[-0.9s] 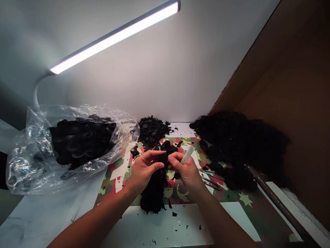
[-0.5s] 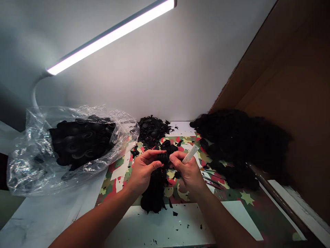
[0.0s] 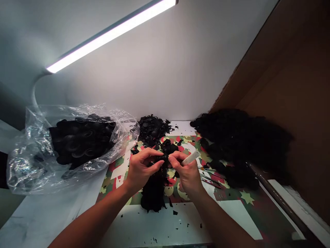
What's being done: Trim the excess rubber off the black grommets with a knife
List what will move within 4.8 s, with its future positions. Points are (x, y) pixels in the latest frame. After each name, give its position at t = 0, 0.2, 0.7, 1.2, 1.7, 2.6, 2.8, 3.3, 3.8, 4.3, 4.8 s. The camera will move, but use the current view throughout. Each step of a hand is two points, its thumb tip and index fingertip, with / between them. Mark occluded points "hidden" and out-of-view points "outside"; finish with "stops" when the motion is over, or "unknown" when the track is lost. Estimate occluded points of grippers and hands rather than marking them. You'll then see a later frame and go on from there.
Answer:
white-handled craft knife: (190, 159) (192, 154) (196, 171) (194, 174) (185, 186) (184, 154) (181, 158) (183, 158) (187, 151) (197, 182) (199, 160)
left hand: (163, 161)/(163, 156) (161, 160)/(161, 158) (160, 160)/(162, 158) (159, 160)/(161, 158) (159, 159)/(161, 158) (166, 166)/(161, 145) (166, 164)/(162, 151) (166, 166)/(163, 153) (164, 163)/(160, 161) stops
right hand: (169, 156)/(169, 165) (176, 151)/(171, 160) (171, 162)/(171, 161) (170, 163)/(171, 168) (168, 164)/(166, 170) (165, 156)/(165, 164) (165, 158)/(165, 169) (164, 159)/(165, 170) (174, 152)/(169, 162) (169, 164)/(169, 165) (172, 157)/(169, 157)

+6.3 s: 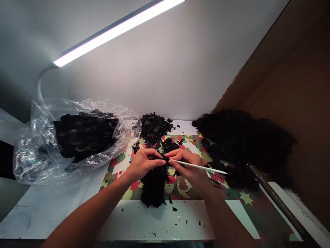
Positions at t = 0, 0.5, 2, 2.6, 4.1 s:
white-handled craft knife: (197, 167) (193, 171) (193, 149) (192, 149) (195, 176)
left hand: (167, 162)/(163, 163) (166, 164)/(163, 164) (167, 163)/(161, 144) (165, 157)/(164, 157) (162, 157)/(162, 159)

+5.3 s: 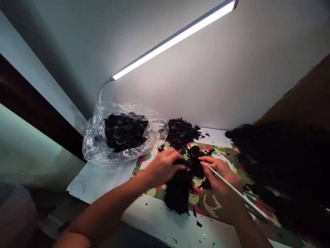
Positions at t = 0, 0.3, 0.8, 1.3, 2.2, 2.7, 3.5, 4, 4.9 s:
white-handled craft knife: (233, 189) (258, 172) (246, 170) (225, 169) (228, 176) (222, 165) (232, 171) (235, 179) (217, 169)
ragged black rubber sheet: (196, 160) (196, 160) (212, 166) (207, 157) (200, 157) (199, 153) (200, 158) stops
left hand: (179, 159)/(179, 157) (132, 119)/(129, 122) (196, 164)/(194, 162) (193, 163)/(197, 157) (199, 162)/(194, 150) (196, 157)/(190, 140) (198, 155)/(192, 154) (200, 157)/(188, 152) (198, 154)/(192, 155)
right hand: (204, 164)/(203, 168) (225, 154)/(228, 161) (221, 154)/(222, 159) (205, 160)/(207, 166) (205, 158)/(202, 163) (216, 160)/(214, 163) (207, 157)/(207, 165) (210, 158)/(207, 164) (210, 157)/(206, 160)

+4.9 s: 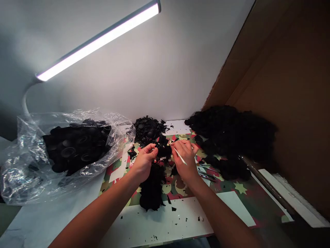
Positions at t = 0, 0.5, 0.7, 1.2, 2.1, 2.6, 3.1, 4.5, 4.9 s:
white-handled craft knife: (180, 156) (189, 148) (199, 144) (191, 150) (189, 163) (182, 162) (198, 154) (162, 175) (160, 182)
ragged black rubber sheet: (164, 149) (168, 151) (168, 148) (164, 153) (162, 155) (164, 156) (167, 159) hidden hidden
left hand: (161, 148)/(158, 151) (163, 151)/(157, 155) (164, 153)/(158, 155) (162, 152)/(159, 144) (161, 157)/(162, 147) (163, 157)/(161, 153) (161, 151)/(161, 144) (164, 162)/(164, 156) (162, 150)/(158, 154)
right hand: (174, 147)/(171, 151) (179, 143)/(180, 149) (178, 143)/(181, 150) (172, 148)/(171, 153) (168, 152)/(167, 157) (171, 150)/(168, 154) (178, 144)/(179, 149) (164, 158)/(164, 164) (162, 160)/(164, 168)

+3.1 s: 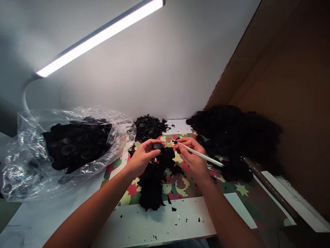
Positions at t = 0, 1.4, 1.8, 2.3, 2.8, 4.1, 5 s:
white-handled craft knife: (200, 155) (163, 174) (160, 182) (163, 176) (179, 155) (189, 163) (183, 170)
black rubber grommet: (158, 147) (159, 156) (158, 154) (146, 140) (154, 157) (155, 153) (154, 153)
left hand: (162, 151)/(162, 144) (165, 162)/(165, 155) (163, 150)/(159, 154) (144, 132)/(143, 136) (150, 155)/(151, 152) (156, 156)/(152, 150) (156, 154)/(153, 150)
right hand: (180, 144)/(180, 149) (165, 158)/(165, 163) (163, 160)/(165, 168) (165, 160)/(168, 166) (157, 158)/(157, 161) (169, 153)/(169, 155) (162, 158)/(162, 163)

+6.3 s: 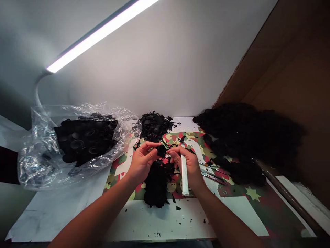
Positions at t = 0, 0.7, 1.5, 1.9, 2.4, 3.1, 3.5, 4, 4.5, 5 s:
white-handled craft knife: (184, 172) (182, 174) (176, 173) (185, 158) (179, 170) (180, 170) (176, 170) (183, 171) (204, 164) (199, 162)
black rubber grommet: (161, 151) (162, 156) (161, 156) (158, 159) (162, 157) stops
left hand: (159, 151)/(158, 146) (167, 161)/(165, 150) (162, 157)/(163, 155) (162, 158)/(163, 158) (163, 158)/(163, 157) (165, 158)/(163, 156) (165, 159)/(165, 158) (165, 158)/(163, 156) (162, 157)/(161, 155) (164, 158)/(163, 157)
right hand: (169, 151)/(167, 156) (166, 155)/(167, 162) (171, 159)/(163, 156) (180, 147)/(177, 149) (171, 157)/(166, 156) (171, 157)/(166, 155) (175, 157)/(170, 159) (175, 153)/(170, 152) (176, 155)/(176, 155) (173, 159)/(172, 164)

